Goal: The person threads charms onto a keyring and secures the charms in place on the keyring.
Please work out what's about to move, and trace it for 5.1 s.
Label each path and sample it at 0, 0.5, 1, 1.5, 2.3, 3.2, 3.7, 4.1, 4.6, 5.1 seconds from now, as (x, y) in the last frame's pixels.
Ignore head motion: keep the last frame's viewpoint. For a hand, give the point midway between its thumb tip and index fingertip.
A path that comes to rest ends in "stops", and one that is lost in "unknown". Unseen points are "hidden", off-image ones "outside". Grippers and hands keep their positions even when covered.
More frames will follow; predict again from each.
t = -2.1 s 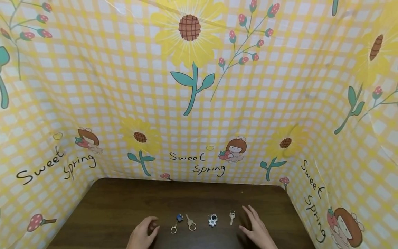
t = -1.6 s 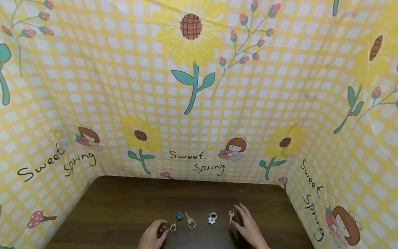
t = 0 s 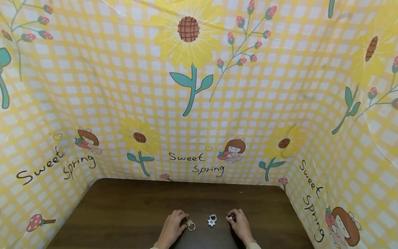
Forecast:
blue charm keychain with gold clasp: hidden hidden hidden (180, 219) (178, 223) (176, 217) (178, 207) (182, 202) (187, 196) (193, 194)
silver key on small ring: (230, 218) (230, 218) (230, 218) (230, 223) (231, 225) (234, 223) (234, 212) (231, 200) (226, 189) (217, 185)
left hand: (182, 219) (182, 219) (179, 217) (176, 217) (169, 228) (171, 210) (171, 201) (176, 195) (183, 187) (190, 184)
right hand: (220, 215) (221, 213) (220, 216) (223, 215) (224, 214) (227, 214) (226, 205) (224, 192) (219, 179) (214, 176)

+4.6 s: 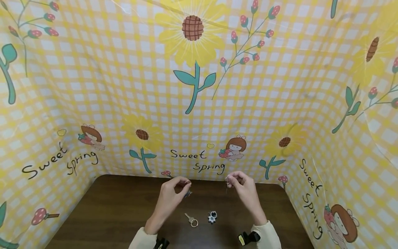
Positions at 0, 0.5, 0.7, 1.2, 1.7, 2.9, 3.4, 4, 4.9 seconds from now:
blue charm keychain with gold clasp: (189, 192) (196, 190) (195, 188) (200, 190) (203, 194) stops
silver key on small ring: (228, 186) (219, 182) (217, 182) (215, 185) (218, 181) (215, 184) (213, 185) stops
left hand: (185, 183) (192, 181) (194, 181) (196, 180) (200, 184) (204, 181) (202, 178) stops
right hand: (221, 176) (216, 173) (212, 175) (211, 176) (212, 178) (210, 177) (207, 178) (207, 180) (206, 182)

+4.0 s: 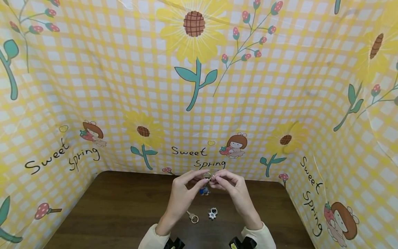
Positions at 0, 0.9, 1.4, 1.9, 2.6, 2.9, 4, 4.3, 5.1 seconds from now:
blue charm keychain with gold clasp: (205, 188) (205, 189) (203, 189) (203, 190) (203, 189) (203, 190) (200, 192) stops
silver key on small ring: (213, 183) (213, 183) (211, 185) (210, 187) (208, 189) (209, 188) (208, 189) (208, 189) (207, 192)
right hand: (207, 177) (207, 179) (206, 181) (206, 183) (202, 184) (206, 182) (203, 179) (201, 180) (202, 185)

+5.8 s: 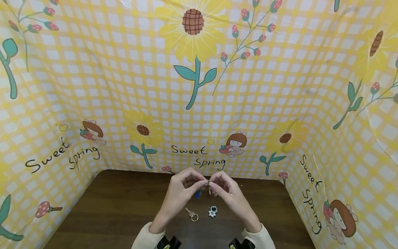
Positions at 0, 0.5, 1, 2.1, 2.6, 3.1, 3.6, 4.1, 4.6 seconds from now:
blue charm keychain with gold clasp: (199, 193) (201, 198) (202, 198) (204, 198) (204, 194) (203, 193) (208, 192) (215, 195) (227, 203)
silver key on small ring: (210, 191) (212, 195) (214, 196) (212, 193) (211, 189) (210, 187) (211, 186) (218, 189) (228, 195)
left hand: (199, 181) (203, 185) (203, 187) (201, 186) (200, 183) (199, 182) (199, 186) (192, 190) (183, 196)
right hand: (204, 183) (208, 189) (209, 190) (208, 188) (205, 182) (205, 180) (208, 181) (214, 185) (224, 191)

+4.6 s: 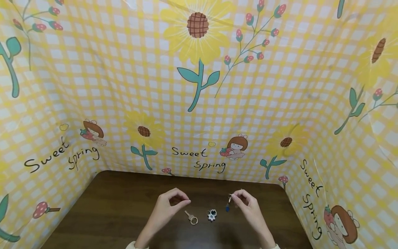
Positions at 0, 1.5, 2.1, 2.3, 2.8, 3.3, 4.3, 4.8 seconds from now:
blue charm keychain with gold clasp: (228, 206) (238, 222) (240, 217) stops
silver key on small ring: (229, 199) (248, 223) (253, 224) (252, 222) stops
left hand: (184, 198) (174, 211) (169, 209) (167, 210) (171, 210) (179, 212) (192, 221) (191, 219)
right hand: (225, 194) (241, 215) (246, 218) (247, 217) (232, 207) (216, 206) (204, 212) (205, 214)

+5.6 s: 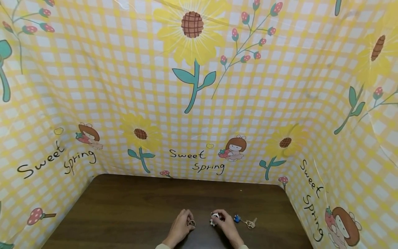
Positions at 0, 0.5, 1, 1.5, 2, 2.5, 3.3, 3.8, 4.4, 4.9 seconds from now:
brass key on round keyring: (192, 223) (191, 224) (189, 223) (190, 220) (194, 211) (194, 204) (196, 203) (198, 202) (203, 202) (203, 203)
white astronaut charm keychain: (214, 219) (215, 221) (217, 216) (217, 212) (217, 205) (216, 201) (217, 204) (215, 207) (209, 211) (209, 211)
left hand: (187, 222) (188, 224) (186, 220) (186, 214) (189, 206) (189, 199) (192, 196) (192, 195) (195, 197) (195, 197)
right hand: (206, 213) (212, 209) (210, 207) (210, 200) (211, 192) (209, 185) (209, 184) (209, 188) (204, 192) (203, 193)

